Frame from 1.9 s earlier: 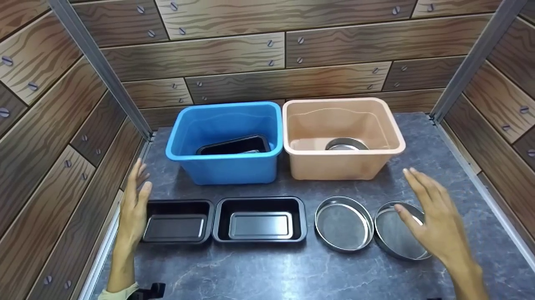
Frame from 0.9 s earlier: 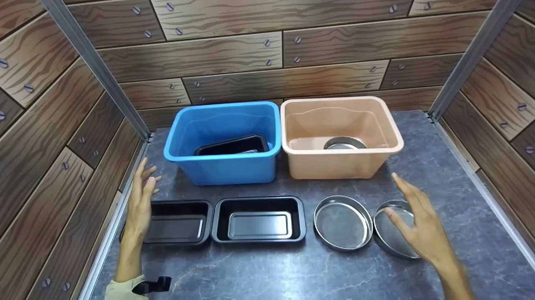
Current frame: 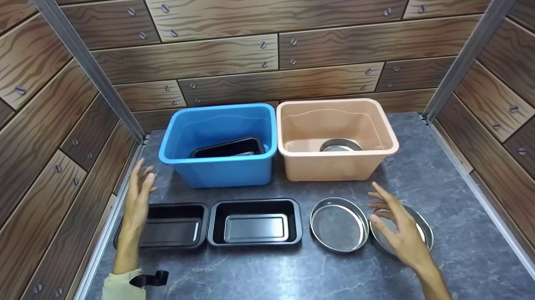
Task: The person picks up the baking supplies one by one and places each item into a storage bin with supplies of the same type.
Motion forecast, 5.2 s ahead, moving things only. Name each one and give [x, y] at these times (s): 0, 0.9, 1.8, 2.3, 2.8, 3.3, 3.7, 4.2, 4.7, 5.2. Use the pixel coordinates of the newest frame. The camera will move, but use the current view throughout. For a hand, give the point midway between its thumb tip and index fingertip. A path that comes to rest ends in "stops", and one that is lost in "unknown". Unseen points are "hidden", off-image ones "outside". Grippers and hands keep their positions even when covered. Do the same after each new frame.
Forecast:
left hand: [159, 169] [162, 163] [170, 159] [173, 159] [178, 157] [180, 157] stops
right hand: [376, 203] [362, 208] [340, 221] [328, 225] [320, 227] [312, 230] [303, 229] [297, 224] stops

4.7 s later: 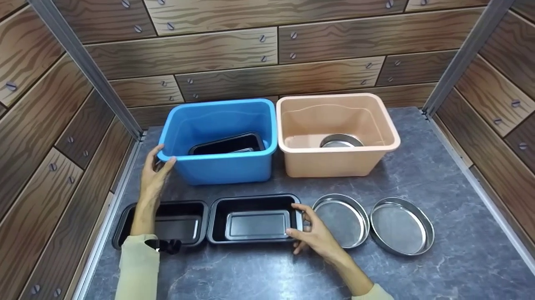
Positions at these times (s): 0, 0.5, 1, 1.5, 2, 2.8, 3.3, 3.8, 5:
black rectangular loaf pan: [256, 219] [255, 219] [255, 219] [255, 217] [258, 209] [259, 176] [260, 148] [260, 139] [238, 126]
right hand: [296, 219] [297, 217] [298, 215] [300, 213] [306, 207] [315, 181] [315, 160] [313, 152] [287, 130]

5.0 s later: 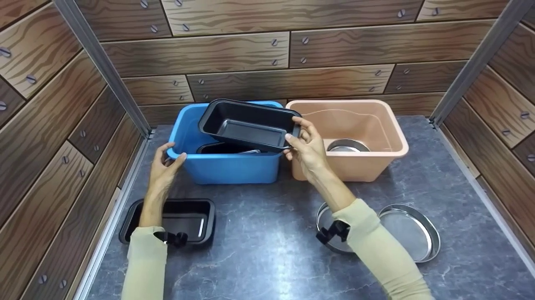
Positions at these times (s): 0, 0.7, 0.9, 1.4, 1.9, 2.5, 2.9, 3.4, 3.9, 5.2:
black rectangular loaf pan: [251, 126] [248, 129] [248, 129] [247, 129] [246, 131] [245, 136] [235, 146] stops
right hand: [297, 132] [291, 130] [290, 130] [286, 129] [282, 130] [278, 130] [278, 124] [275, 129] [277, 132] [279, 141]

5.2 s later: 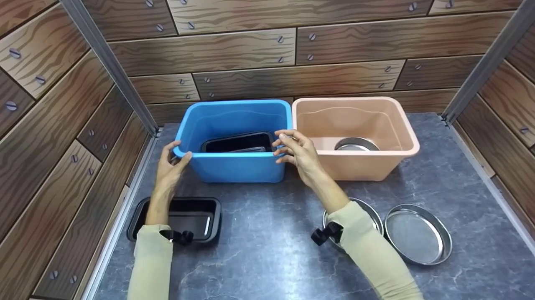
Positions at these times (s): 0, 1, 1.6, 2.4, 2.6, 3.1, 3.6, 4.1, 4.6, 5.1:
right hand: [285, 140] [269, 164] [257, 178] [251, 194] [250, 195] [243, 201] [233, 210] [227, 217] [224, 219] [225, 214]

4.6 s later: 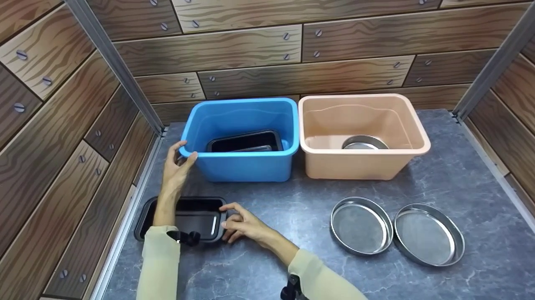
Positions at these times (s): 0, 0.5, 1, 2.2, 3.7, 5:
black rectangular loaf pan: [181, 219] [185, 217] [197, 213] [211, 208] [229, 196] [240, 176]
right hand: [231, 219] [232, 214] [239, 209] [253, 203] [278, 193] [296, 176]

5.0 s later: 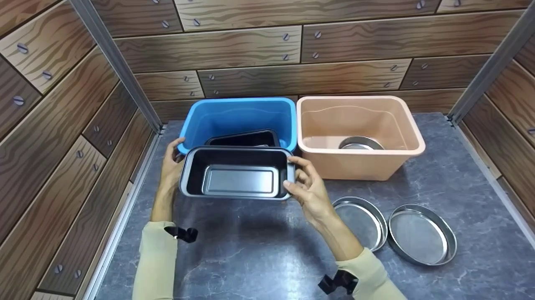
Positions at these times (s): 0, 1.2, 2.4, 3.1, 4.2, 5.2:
black rectangular loaf pan: [237, 173] [257, 136] [247, 128] [250, 130] [259, 136] [242, 143]
right hand: [293, 175] [310, 141] [293, 127] [292, 125] [287, 128] [291, 127]

